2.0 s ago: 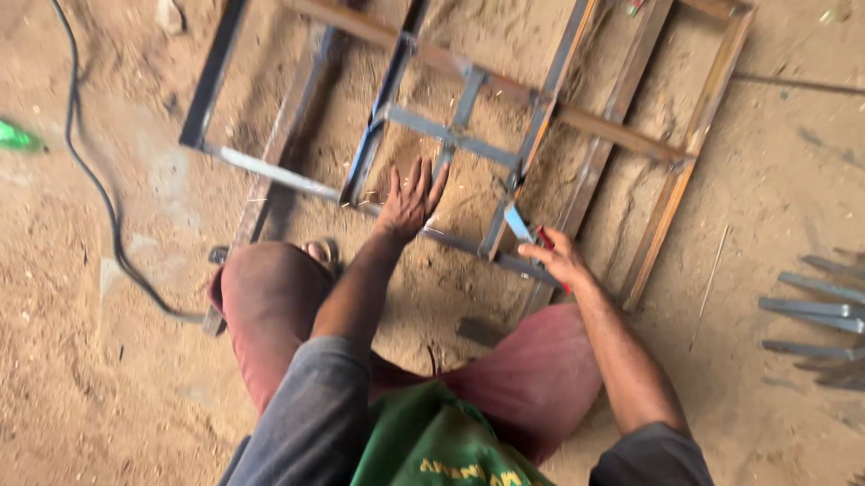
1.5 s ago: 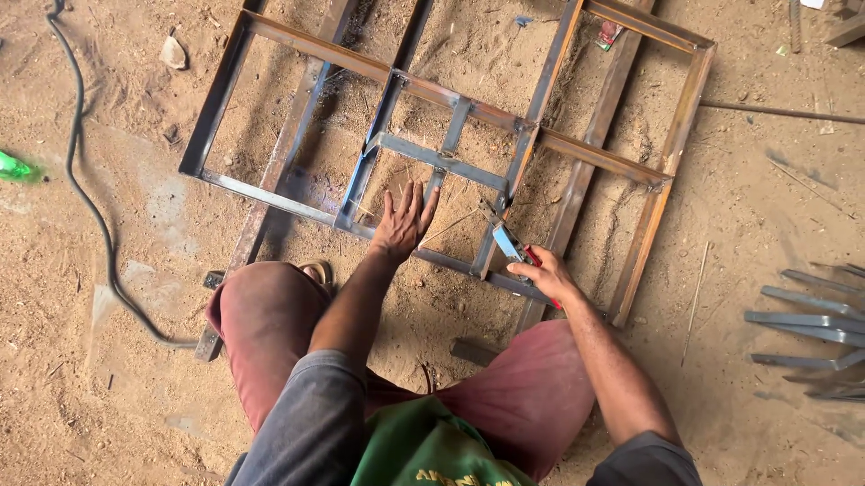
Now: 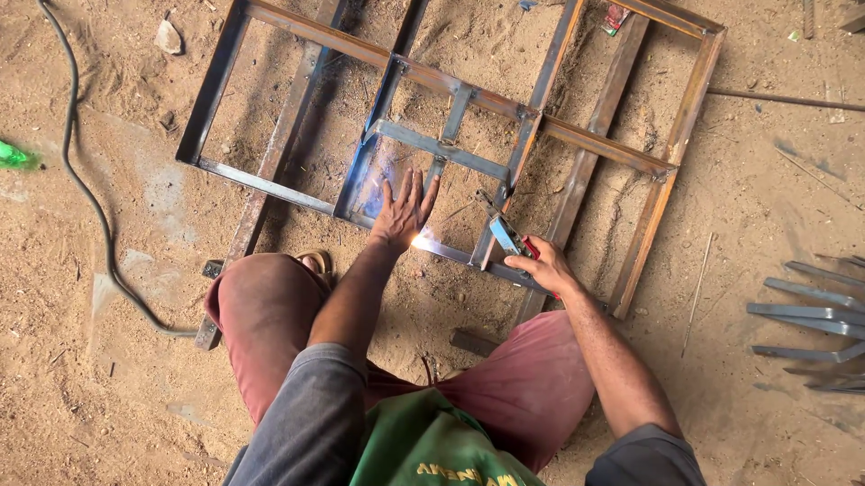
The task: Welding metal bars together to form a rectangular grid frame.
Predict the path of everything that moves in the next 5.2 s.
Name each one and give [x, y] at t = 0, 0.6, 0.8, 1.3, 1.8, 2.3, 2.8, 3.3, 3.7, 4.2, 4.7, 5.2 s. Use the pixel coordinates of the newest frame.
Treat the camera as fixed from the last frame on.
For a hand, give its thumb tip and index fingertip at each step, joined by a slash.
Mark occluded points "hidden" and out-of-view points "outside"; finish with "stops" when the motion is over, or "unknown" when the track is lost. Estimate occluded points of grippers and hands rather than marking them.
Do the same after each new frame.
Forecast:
red-handled welding electrode holder: [512, 238] [618, 295] [693, 362] [655, 428] [649, 402] [574, 426] [564, 431] [566, 420] [592, 404] outside outside outside
left hand: [417, 214]/[435, 174] [424, 222]/[422, 171] [432, 220]/[411, 169] [420, 208]/[410, 167] [430, 221]/[416, 175] [433, 220]/[408, 175] [445, 216]/[414, 184] [598, 160]/[613, 120] [522, 86]/[527, 63] outside outside outside
right hand: [508, 260]/[517, 253] [602, 318]/[643, 280] [659, 345]/[700, 349] [647, 402]/[662, 415] [653, 395]/[655, 390] [570, 433]/[577, 439] [563, 447]/[562, 450] [558, 437]/[557, 445] [585, 425]/[588, 429] outside outside outside

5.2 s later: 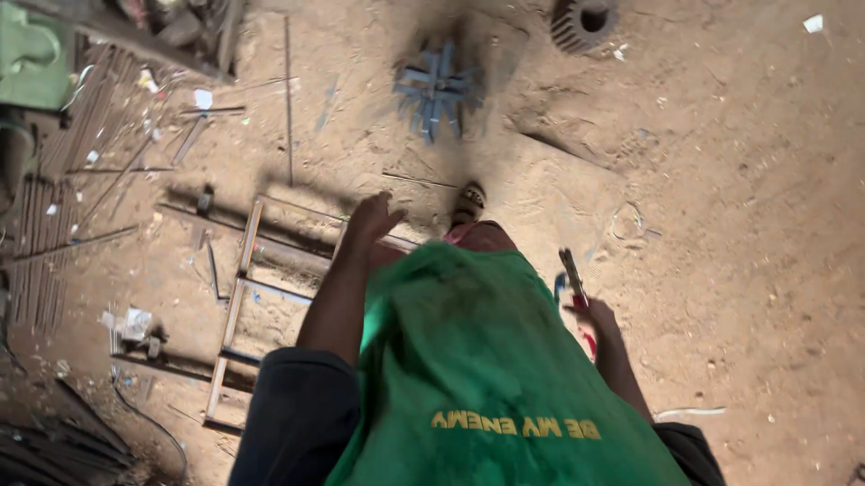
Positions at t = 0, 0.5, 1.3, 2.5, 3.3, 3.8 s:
red-handled welding electrode holder: [576, 290] [552, 262] [371, 228] [380, 246] [373, 239] [350, 241]
cross-shaped bent steel bracket: hidden hidden [442, 92] [473, 30] [467, 23] [448, 37]
left hand: [407, 215]/[390, 197] [425, 108]/[437, 75] [428, 88]/[452, 71] [463, 24]/outside [454, 22]/[465, 17] [438, 43]/[451, 33]
right hand: [563, 310]/[573, 307] [521, 267]/[537, 279] [364, 219]/[375, 233] [366, 232]/[367, 247] [363, 224]/[363, 238] [355, 224]/[347, 219]

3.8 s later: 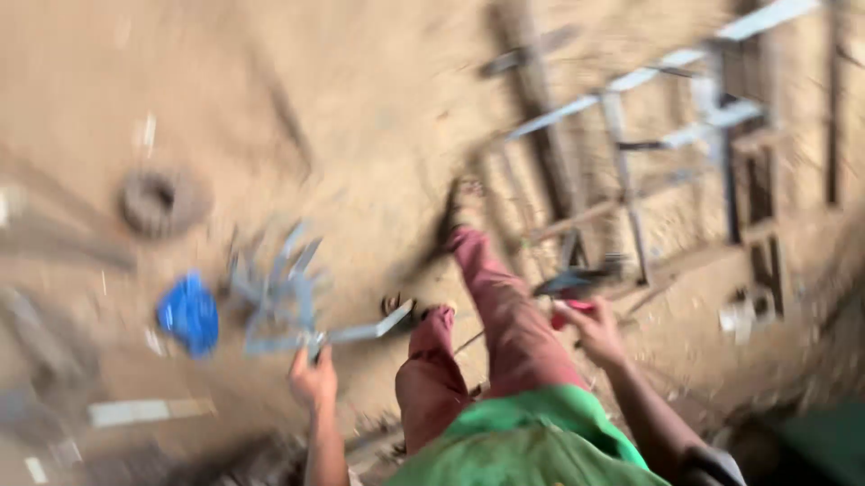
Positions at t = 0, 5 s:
cross-shaped bent steel bracket: [314, 340] [599, 173]
left hand: [325, 341]/[308, 335] [581, 199]/[579, 191]
right hand: [557, 301]/[555, 309] outside

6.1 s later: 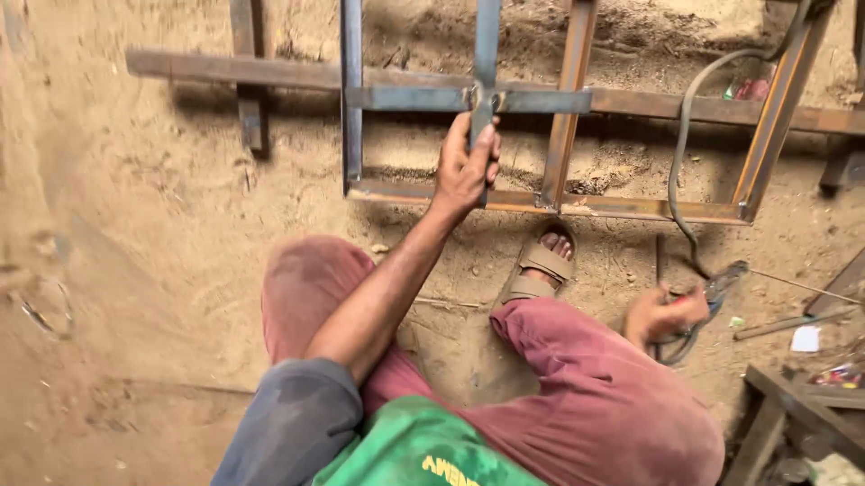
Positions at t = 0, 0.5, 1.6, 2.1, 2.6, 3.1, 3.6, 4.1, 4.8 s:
red-handled welding electrode holder: [710, 297] [630, 349] stops
cross-shaped bent steel bracket: [482, 100] [491, 95] hidden [479, 111] [475, 105] [477, 99] [474, 93] [467, 90] [475, 95]
left hand: [493, 127]/[498, 121] [488, 125]/[499, 117] [353, 106]/[352, 76] [343, 116]/[353, 81] [354, 104]/[357, 80] [355, 105]/[358, 78] [354, 100]/[359, 73] [365, 102]/[352, 76] [374, 133]/[369, 132]
right hand: [656, 254]/[675, 250] [590, 75]/[582, 54] unknown

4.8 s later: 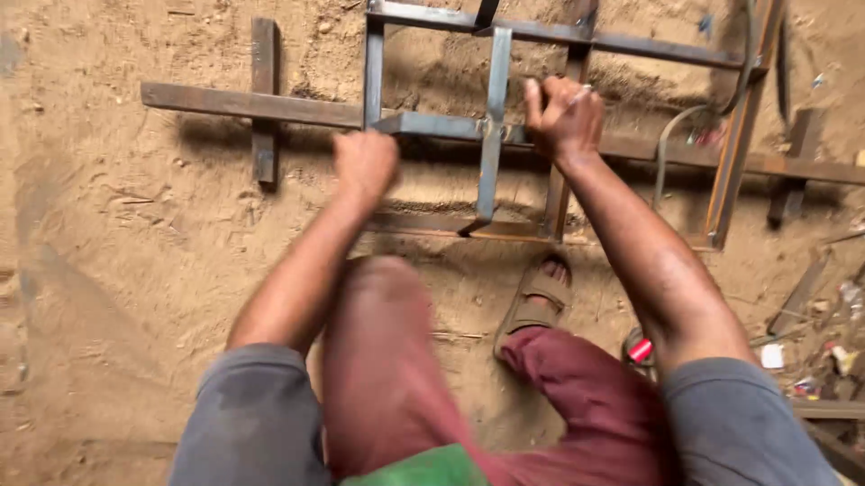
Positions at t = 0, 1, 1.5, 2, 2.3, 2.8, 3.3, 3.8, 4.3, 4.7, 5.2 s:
cross-shaped bent steel bracket: [493, 131] [471, 110] [467, 116] [470, 119] [466, 117] [477, 113] [482, 112] [484, 117] [483, 116] [486, 115] [475, 124]
left hand: [388, 166]/[382, 165] [471, 233]/[455, 213] [460, 219]/[451, 224] [454, 216]/[449, 225] [447, 216]/[444, 212] [485, 141]/[476, 147] [484, 138]/[477, 147] [489, 140]/[479, 148] [487, 142]/[480, 150] [487, 142]/[481, 153] [475, 181]/[475, 183]
right hand: [531, 82]/[545, 109] [514, 97]/[531, 127] [514, 101]/[533, 130] [518, 104]/[537, 133] [512, 109]/[519, 130] [525, 100]/[533, 124] [502, 3]/[472, 26] [496, 3]/[480, 29] [500, 13]/[482, 32] [543, 86]/[547, 113] [540, 104]/[528, 105]

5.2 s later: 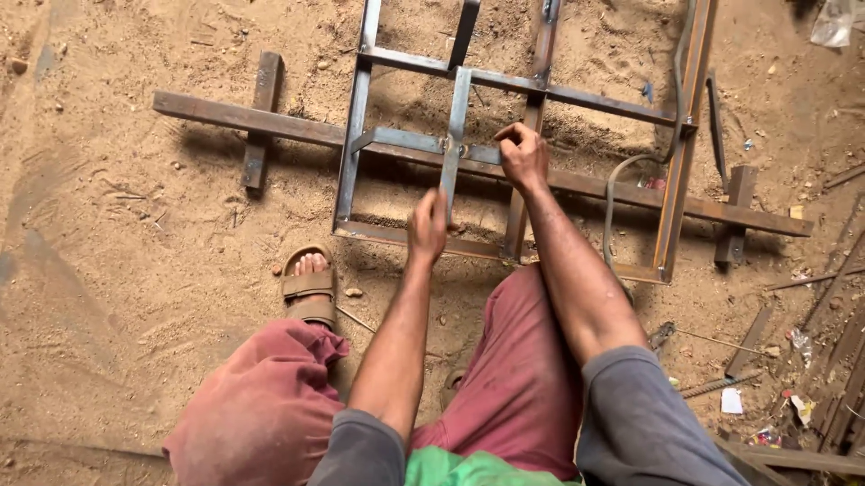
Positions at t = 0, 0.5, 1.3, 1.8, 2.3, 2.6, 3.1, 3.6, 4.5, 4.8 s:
red-handled welding electrode holder: [660, 336] [660, 336] [660, 336] [660, 336] [660, 336] [660, 336] [660, 336] [660, 336] [660, 336] [637, 354]
left hand: [450, 197]/[451, 202] [433, 240]/[425, 234] [431, 231]/[437, 226] [427, 234]/[437, 229] [426, 236]/[428, 233] [432, 236]/[427, 232] [455, 172]/[436, 161] [493, 217]/[497, 162] stops
right hand: [511, 138]/[501, 139] [512, 140]/[501, 146] [513, 145]/[511, 157] [511, 141]/[516, 153] [516, 142]/[515, 156] [516, 142]/[516, 156] [513, 141]/[510, 153] [511, 145]/[497, 143] [614, 328]/[606, 344] [582, 364]/[613, 390]

